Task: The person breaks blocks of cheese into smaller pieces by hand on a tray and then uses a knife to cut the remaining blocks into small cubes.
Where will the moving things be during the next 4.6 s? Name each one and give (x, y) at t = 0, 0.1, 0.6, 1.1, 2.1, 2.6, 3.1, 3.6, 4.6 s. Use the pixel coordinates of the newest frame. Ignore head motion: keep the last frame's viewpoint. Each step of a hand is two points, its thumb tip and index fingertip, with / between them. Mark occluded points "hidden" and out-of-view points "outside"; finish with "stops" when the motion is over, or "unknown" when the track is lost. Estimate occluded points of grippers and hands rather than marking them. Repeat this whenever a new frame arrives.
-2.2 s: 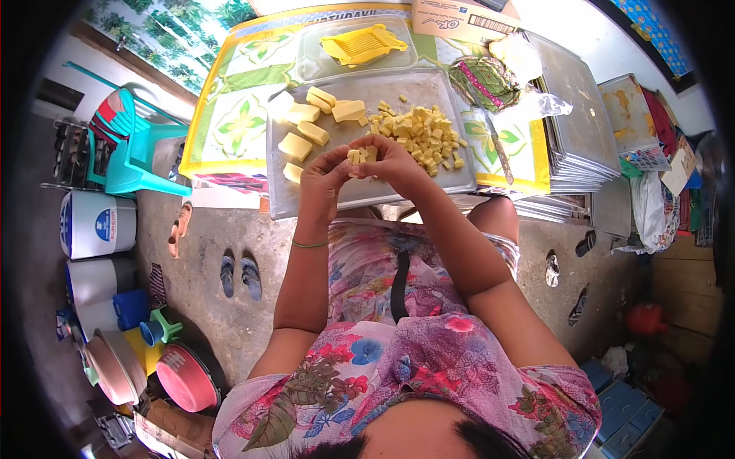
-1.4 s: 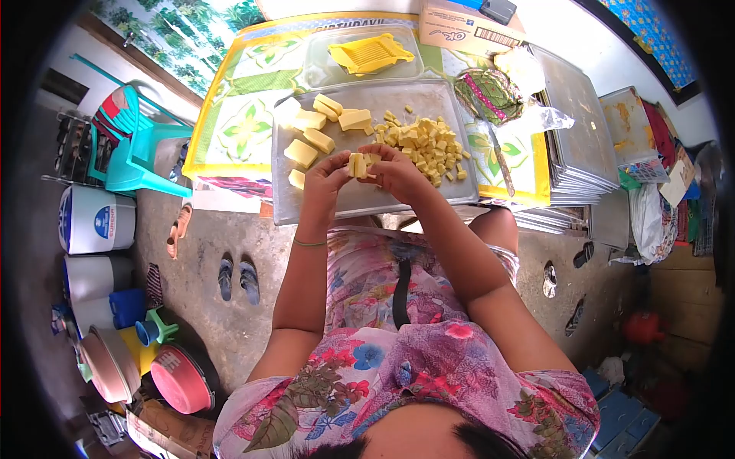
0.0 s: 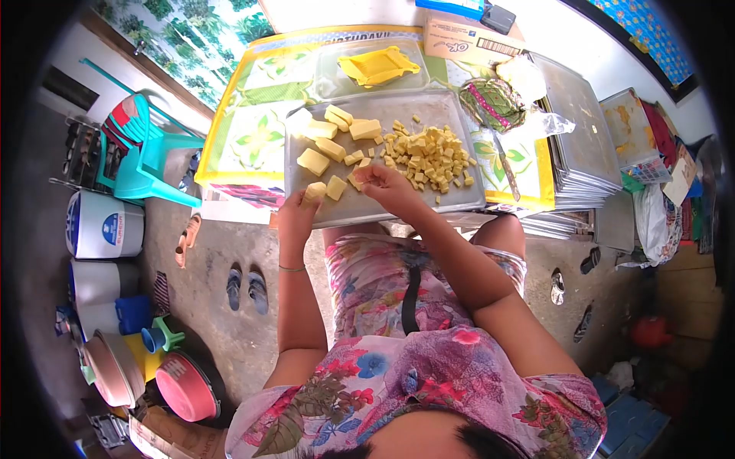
long cheese block: (330, 149) (330, 149) (334, 153) (339, 157) (377, 195) (378, 194) (380, 191) (377, 202) (387, 201)
left hand: (320, 200)/(311, 194) (324, 194)/(310, 189) (336, 155)/(343, 144) (334, 147)/(336, 138) (370, 189)/(373, 179) (377, 194)/(371, 181) (381, 194)/(371, 181) (377, 200)/(370, 187) (384, 204)/(379, 183)
right hand: (363, 188)/(356, 176) (365, 188)/(358, 175) (382, 182)/(376, 170) (390, 174)/(386, 157) (396, 179)/(390, 174) (393, 193)/(386, 176) (393, 192)/(388, 172) (395, 190)/(383, 176) (401, 197)/(392, 182)

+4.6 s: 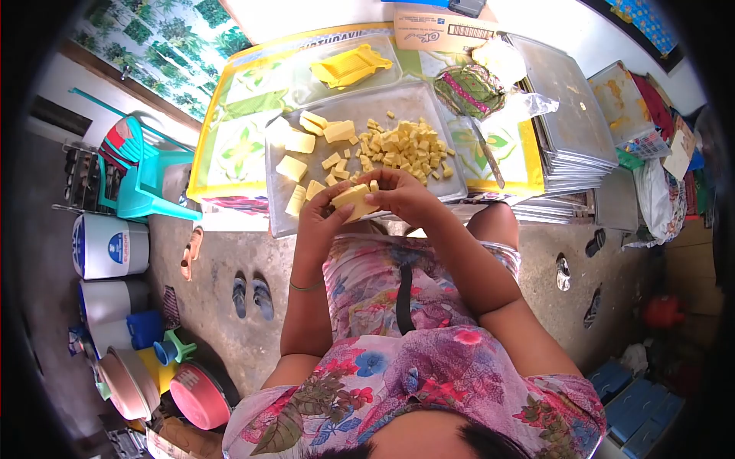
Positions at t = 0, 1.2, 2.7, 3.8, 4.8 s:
right hand: (368, 196)/(360, 182) (359, 199)/(357, 181) (352, 204)/(349, 194) (352, 207)/(351, 187) (353, 206)/(351, 183)

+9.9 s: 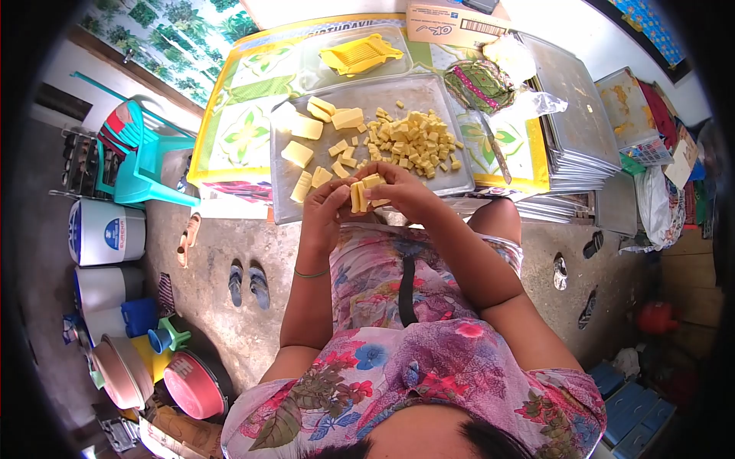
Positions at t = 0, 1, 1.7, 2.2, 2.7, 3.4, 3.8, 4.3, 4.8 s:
long cheese block: (365, 192) (362, 186) (349, 184) (326, 149) stops
thick cheese block: (297, 154) (297, 154) (297, 154) (297, 154) (297, 154) (298, 153) (285, 150) (342, 192) (361, 198)
left hand: (345, 190)/(353, 182) (348, 185)/(347, 172) (341, 185)/(339, 171) (323, 158)/(315, 137) (313, 190)/(294, 170) (300, 164)/(305, 143) (284, 154)/(288, 141) (338, 199)/(328, 168) (368, 215)/(353, 183)
right hand: (367, 192)/(357, 178) (362, 196)/(362, 172) (354, 192)/(350, 167) (333, 157)/(328, 135) (345, 166)/(338, 145) (360, 172)/(354, 154) (360, 169)/(355, 150) (352, 192)/(344, 164) (379, 206)/(372, 177)

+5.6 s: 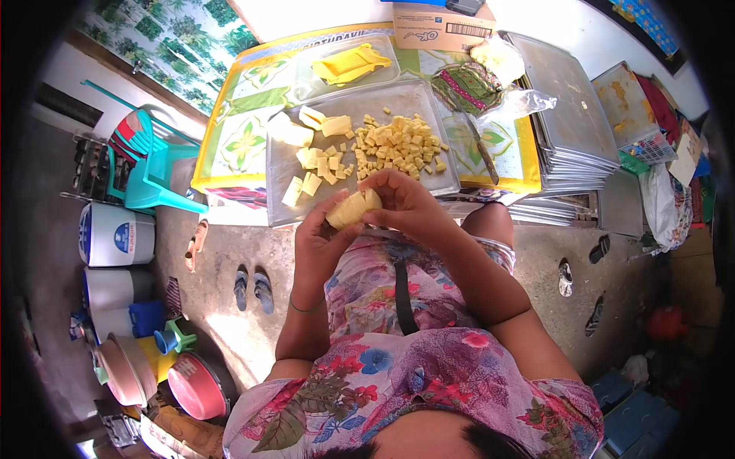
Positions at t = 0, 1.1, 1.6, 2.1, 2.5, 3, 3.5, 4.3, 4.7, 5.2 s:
thick cheese block: (354, 209) (364, 214) (379, 209) (370, 208) (377, 207) (387, 202) (376, 206) (383, 208) (395, 205) (382, 207)
left hand: (360, 226)/(344, 192) (366, 223)/(362, 197) (370, 221)/(366, 191) (356, 220)/(355, 196) (368, 221)/(360, 194) (371, 211)/(368, 190) (358, 214)/(357, 195) (367, 217)/(367, 196) (379, 215)/(377, 194) (362, 216)/(365, 196)
right hand: (367, 217)/(360, 189) (383, 218)/(372, 190) (384, 219)/(379, 191) (376, 213)/(371, 187) (384, 197)/(375, 189) (389, 207)/(386, 187) (376, 208)/(376, 187) (386, 211)/(380, 191) (395, 218)/(390, 189) (381, 214)/(378, 188)

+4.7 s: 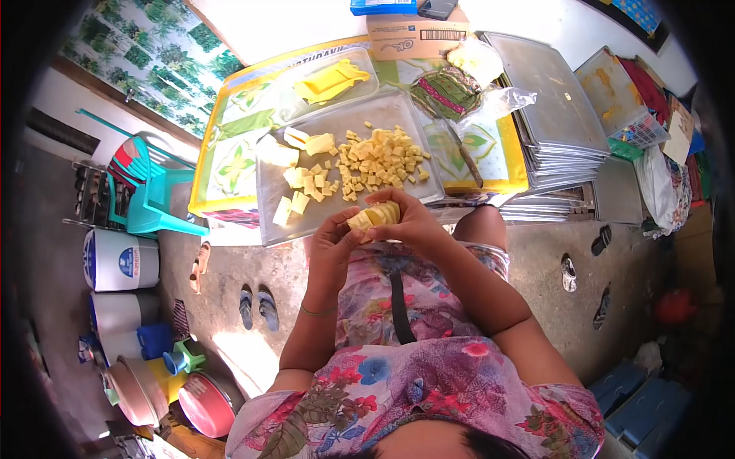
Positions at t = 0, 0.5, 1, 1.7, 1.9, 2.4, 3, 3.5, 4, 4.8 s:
thick cheese block: (373, 218) (360, 221) (357, 217) (372, 215) (369, 213) (363, 213) (375, 218) (367, 218) (318, 204) (296, 192)
left hand: (358, 230)/(356, 209) (342, 231)/(344, 211) (344, 228)/(342, 208) (356, 229)/(355, 208) (354, 233)/(354, 212) (347, 234)/(346, 215) (351, 228)/(358, 217) (353, 231)/(351, 213) (308, 218)/(304, 203) (291, 210)/(287, 192)
right hand: (372, 231)/(367, 203) (359, 228)/(356, 203) (359, 222)/(354, 200) (369, 224)/(367, 199) (361, 224)/(362, 200) (353, 227)/(354, 202) (369, 220)/(368, 199) (363, 211)/(362, 199) (312, 218)/(312, 193) (290, 206)/(288, 181)

